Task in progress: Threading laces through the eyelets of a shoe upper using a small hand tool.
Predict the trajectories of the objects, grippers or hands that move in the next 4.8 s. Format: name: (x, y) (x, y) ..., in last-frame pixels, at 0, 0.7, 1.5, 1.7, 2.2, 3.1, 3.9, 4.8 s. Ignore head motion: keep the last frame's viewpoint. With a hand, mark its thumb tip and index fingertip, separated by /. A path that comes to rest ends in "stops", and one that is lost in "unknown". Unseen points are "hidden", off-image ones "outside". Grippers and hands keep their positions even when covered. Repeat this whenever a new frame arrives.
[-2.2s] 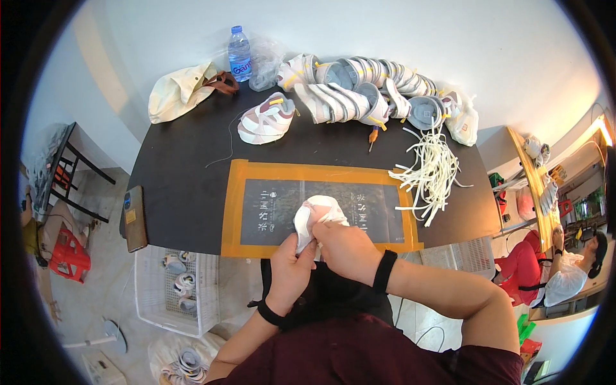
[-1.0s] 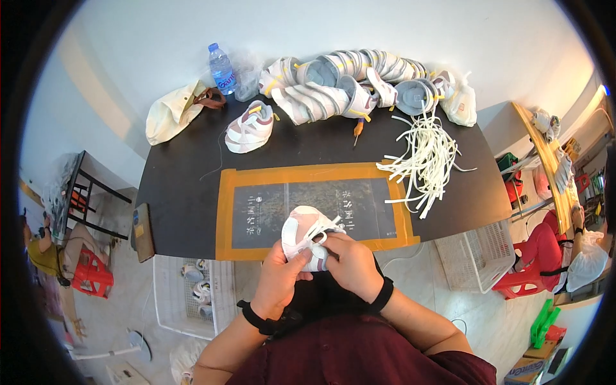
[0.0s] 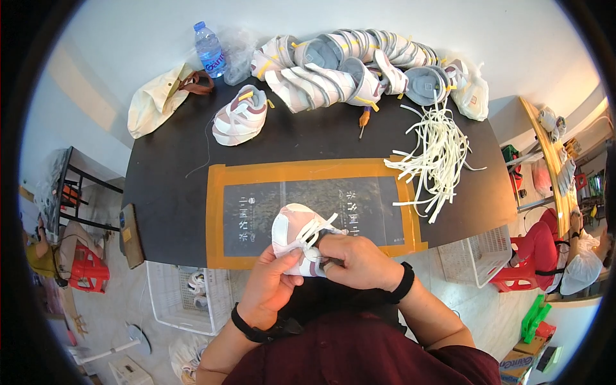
white and pink shoe upper: (300, 238) (295, 246) (306, 253) (302, 251) (306, 248) (286, 261) (289, 273) (289, 273)
green-handled lacing tool: (329, 260) (354, 241) hidden hidden hidden hidden hidden hidden
white shoelace: (312, 232) (288, 237) (315, 244) (312, 243) (317, 241) (314, 254) (303, 279) (303, 278)
left hand: (294, 250)/(295, 239) (267, 252)/(285, 238) (296, 262)/(302, 249) (305, 264)/(306, 249) (306, 260)/(306, 248) (228, 308)/(248, 255) (277, 283)/(283, 244) (279, 269)/(288, 239)
right hand: (330, 265)/(329, 259) (357, 242)/(351, 239) (329, 271)/(323, 258) (329, 268)/(320, 258) (335, 268)/(323, 260) (336, 223)/(318, 231) (304, 283)/(294, 276) (303, 281)/(300, 271)

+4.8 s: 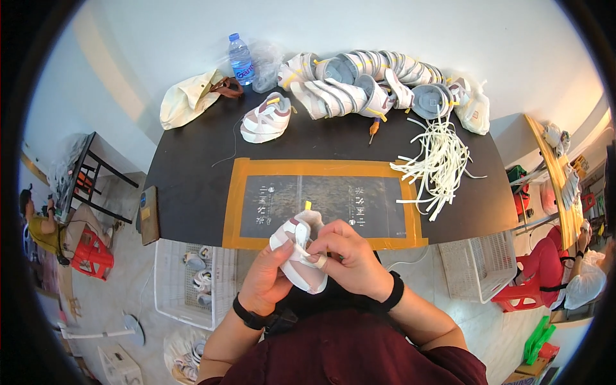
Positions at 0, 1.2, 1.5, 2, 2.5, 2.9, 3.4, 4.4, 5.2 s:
white and pink shoe upper: (299, 251) (296, 241) (292, 232) (293, 213) (292, 211) (295, 209) (300, 210) (298, 203) (297, 202)
green-handled lacing tool: hidden hidden (322, 241) (319, 229) (318, 228) hidden hidden hidden hidden
white shoelace: (311, 257) (313, 251) (309, 242) (312, 222) (313, 220) (312, 217) hidden hidden hidden
left hand: (290, 245)/(301, 223) (303, 256)/(297, 229) (301, 244)/(295, 223) (302, 226)/(299, 208) (304, 227)/(301, 212) (305, 225)/(304, 213) (306, 225)/(305, 213) (302, 219)/(299, 209) (301, 218)/(300, 211)
right hand: (311, 259)/(310, 249) (315, 254)/(314, 248) (318, 242)/(323, 233) (321, 235)/(320, 233) (323, 235)/(319, 231) (326, 236)/(320, 229) (317, 226)/(320, 223) (316, 226)/(312, 220) (315, 229)/(317, 217)

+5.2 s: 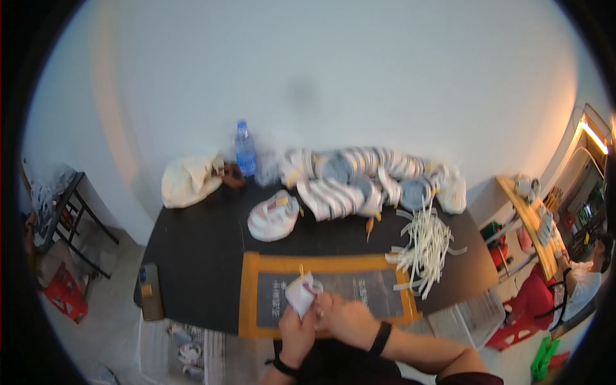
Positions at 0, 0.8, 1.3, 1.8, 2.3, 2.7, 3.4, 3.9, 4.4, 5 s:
white and pink shoe upper: (304, 295) (315, 337) (314, 345) (310, 343) (303, 323) (323, 304) (331, 306) (338, 306) stops
green-handled lacing tool: hidden (335, 324) (321, 321) (327, 313) (377, 319) (344, 298) (349, 322) (349, 317) (353, 312) hidden
left hand: (310, 308)/(307, 302) (310, 337)/(310, 312) (306, 337)/(307, 317) (299, 337)/(303, 318) (315, 353)/(310, 330) (328, 329)/(323, 308) (321, 340)/(323, 333) (326, 317)/(327, 305) (339, 346)/(347, 336) (337, 294)/(340, 289)
right hand: (323, 317)/(324, 306) (327, 330)/(320, 321) (318, 329)/(318, 325) (316, 325)/(312, 319) (357, 322)/(355, 314) (345, 304)/(343, 291) (350, 326)/(349, 312) (352, 324)/(350, 305) (358, 319)/(353, 305) (343, 320)/(343, 307)

